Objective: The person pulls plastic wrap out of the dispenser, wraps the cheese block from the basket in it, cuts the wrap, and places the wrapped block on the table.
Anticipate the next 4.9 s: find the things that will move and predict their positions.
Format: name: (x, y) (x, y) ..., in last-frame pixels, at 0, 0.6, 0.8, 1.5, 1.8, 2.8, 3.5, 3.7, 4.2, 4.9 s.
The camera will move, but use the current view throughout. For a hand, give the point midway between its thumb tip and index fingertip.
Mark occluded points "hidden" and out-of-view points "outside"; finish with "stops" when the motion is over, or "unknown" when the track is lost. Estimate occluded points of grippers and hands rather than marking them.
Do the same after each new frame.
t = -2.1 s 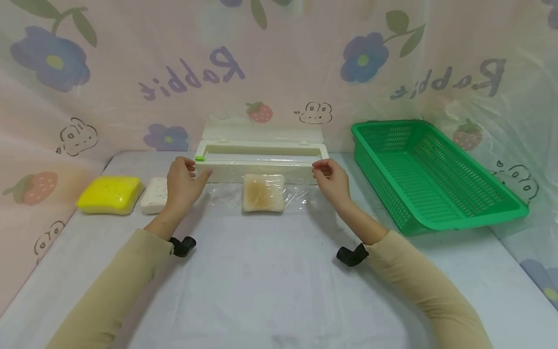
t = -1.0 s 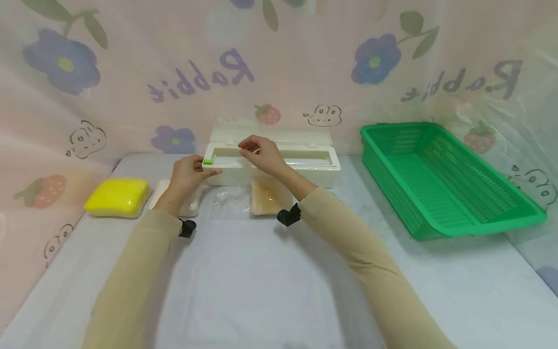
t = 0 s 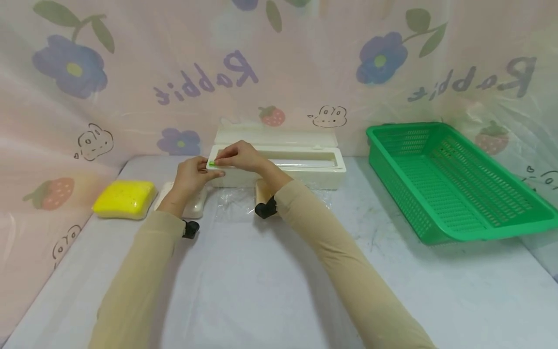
small green cutter slider: (213, 163) (217, 163) (222, 164) (239, 164) (249, 164) (280, 166) (310, 166) (310, 167) (310, 167) (332, 168)
right hand: (216, 162) (223, 164) (228, 163) (244, 165) (256, 165) (287, 167) (316, 169) (318, 169) (316, 169) (337, 170)

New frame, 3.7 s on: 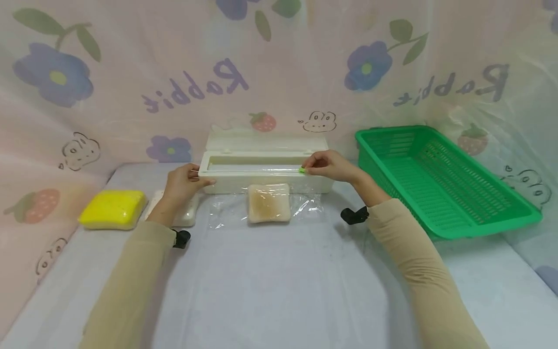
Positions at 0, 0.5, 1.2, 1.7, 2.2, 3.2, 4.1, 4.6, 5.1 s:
cream and tan cheese block: (269, 204) (269, 204) (269, 204) (269, 204) (269, 204) (269, 203) (278, 226) stops
clear plastic wrap sheet: (266, 207) (266, 207) (266, 207) (266, 207) (266, 207) (267, 206) (286, 246) stops
small green cutter slider: (302, 171) (301, 171) (323, 171) (330, 172) stops
left hand: (209, 176) (210, 175) (208, 175) (206, 178) (197, 169) (259, 220) (258, 217) (259, 218) (264, 209)
right hand: (310, 173) (307, 172) (328, 173) (334, 172) (306, 176) (273, 197) (292, 221) (292, 215) (281, 212)

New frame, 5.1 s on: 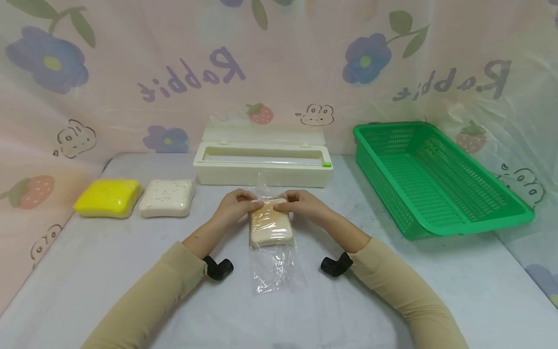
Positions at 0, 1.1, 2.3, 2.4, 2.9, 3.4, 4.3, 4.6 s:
clear plastic wrap sheet: (271, 237) (271, 239) (271, 243) (271, 243) (274, 237) (272, 224) stops
left hand: (260, 202) (261, 197) (256, 224) (255, 228) (267, 233) (266, 226) (262, 216) (262, 222)
right hand: (276, 205) (282, 197) (292, 222) (290, 227) (281, 232) (280, 227) (280, 219) (289, 223)

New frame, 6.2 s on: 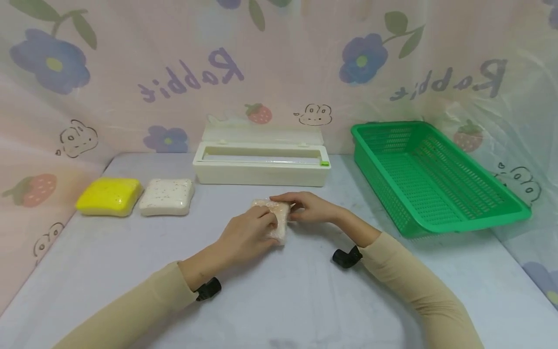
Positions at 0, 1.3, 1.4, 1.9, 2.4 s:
cream and tan cheese block: (270, 221) (259, 206) (256, 206) (242, 206) hidden
clear plastic wrap sheet: (270, 221) (259, 206) (256, 206) (242, 206) hidden
left hand: (278, 238) (235, 191) (233, 190) (226, 194) unknown
right hand: (281, 209) (279, 193) (277, 194) (261, 196) unknown

